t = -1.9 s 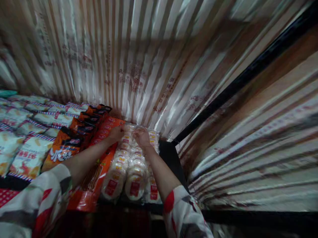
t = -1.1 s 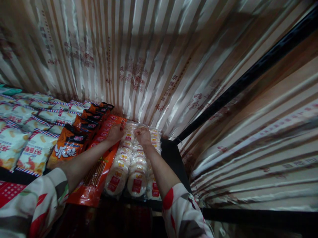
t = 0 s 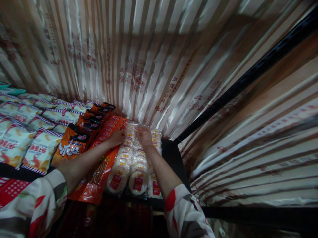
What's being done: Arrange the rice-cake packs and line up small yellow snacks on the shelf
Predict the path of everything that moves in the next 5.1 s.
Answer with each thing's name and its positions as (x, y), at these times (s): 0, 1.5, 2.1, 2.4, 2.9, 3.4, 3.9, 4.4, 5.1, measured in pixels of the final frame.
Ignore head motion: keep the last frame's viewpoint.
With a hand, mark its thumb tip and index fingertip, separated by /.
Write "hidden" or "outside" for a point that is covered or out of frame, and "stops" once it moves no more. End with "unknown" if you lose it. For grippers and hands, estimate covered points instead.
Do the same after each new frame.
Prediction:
clear-wrapped rice-cake pack: (130, 136) (129, 140) (128, 141) (128, 141) (128, 145) (127, 146) (127, 147) (127, 148) (126, 150)
left hand: (123, 137)/(125, 139) (123, 137)/(122, 137) (125, 144)/(124, 145) (123, 142)/(122, 142) (123, 140)/(121, 141) (122, 140)/(121, 141) (121, 145)/(121, 146) (122, 148)/(121, 146) (120, 145)/(119, 146)
right hand: (137, 132)/(135, 131) (135, 138)/(133, 139) (135, 138)/(134, 140) (134, 138)/(133, 139) (134, 140)/(135, 145) (135, 143)/(134, 145) stops

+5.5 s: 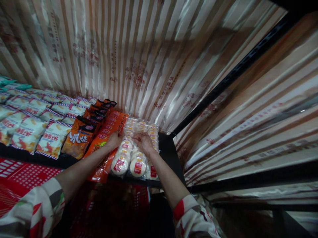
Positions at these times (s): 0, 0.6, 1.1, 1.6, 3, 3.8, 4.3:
clear-wrapped rice-cake pack: (127, 142) (127, 143) (127, 144) (127, 144) (125, 146) (125, 149) (124, 150)
left hand: (122, 136)/(121, 137) (121, 137)/(120, 135) (120, 143)/(120, 143) (121, 146)/(120, 147) (121, 141)/(121, 142) (119, 146)/(119, 148) (119, 152)/(117, 153)
right hand: (134, 139)/(134, 141) (135, 138)/(134, 140) (134, 138)/(134, 140) (134, 138)/(133, 140) (131, 144)/(132, 146) stops

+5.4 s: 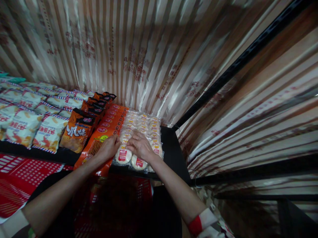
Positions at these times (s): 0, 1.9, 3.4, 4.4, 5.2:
left hand: (119, 142)/(119, 144) (142, 111)/(143, 113) (141, 113)/(142, 113) (142, 113)/(142, 114) (141, 113)/(140, 115)
right hand: (126, 146)/(129, 146) (151, 113)/(150, 115) (150, 117)/(148, 118) stops

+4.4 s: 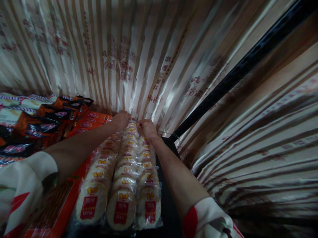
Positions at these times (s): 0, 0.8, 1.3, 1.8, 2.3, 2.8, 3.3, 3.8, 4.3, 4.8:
clear-wrapped rice-cake pack: (132, 126) (132, 126) (132, 128) (131, 128) (132, 128) (132, 129) (133, 130) (132, 132) (131, 134) (132, 135)
left hand: (128, 120)/(129, 121) (127, 122)/(126, 124) (127, 122)/(126, 123) (127, 122)/(125, 124) (127, 122)/(126, 124) (126, 122)/(125, 124) (130, 126)/(129, 128) (126, 131)/(126, 134) stops
right hand: (139, 126)/(137, 127) (139, 125)/(137, 127) (137, 128)/(136, 131) (137, 134)/(135, 135) (139, 131)/(136, 134) (139, 130)/(137, 133) (139, 130)/(137, 134) (138, 130)/(136, 132) (138, 134)/(137, 136) (137, 139)/(137, 141)

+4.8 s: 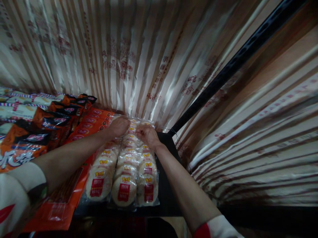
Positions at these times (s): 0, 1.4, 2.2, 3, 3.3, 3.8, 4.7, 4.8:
clear-wrapped rice-cake pack: (133, 130) (132, 132) (132, 133) (131, 134) (131, 134) (131, 134) (133, 137) (133, 137)
left hand: (127, 124)/(126, 128) (126, 127)/(126, 128) (126, 127)/(126, 127) (126, 127)/(125, 127) (126, 127)/(126, 128) (126, 127)/(126, 128) (131, 140)/(132, 137) (130, 141)/(130, 138)

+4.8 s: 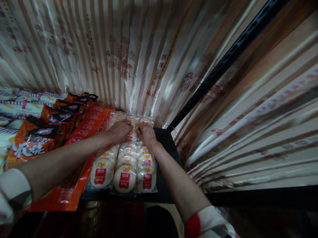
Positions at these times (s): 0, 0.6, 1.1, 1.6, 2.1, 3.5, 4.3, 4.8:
clear-wrapped rice-cake pack: (133, 132) (132, 134) (131, 136) (131, 136) (131, 137) (130, 140) stops
right hand: (137, 130)/(136, 132) (138, 133)/(136, 135) (134, 139)/(134, 140) (136, 137)/(134, 139) (135, 135)/(134, 136) (137, 143)/(135, 145) (134, 144)/(133, 147) (131, 144)/(132, 145)

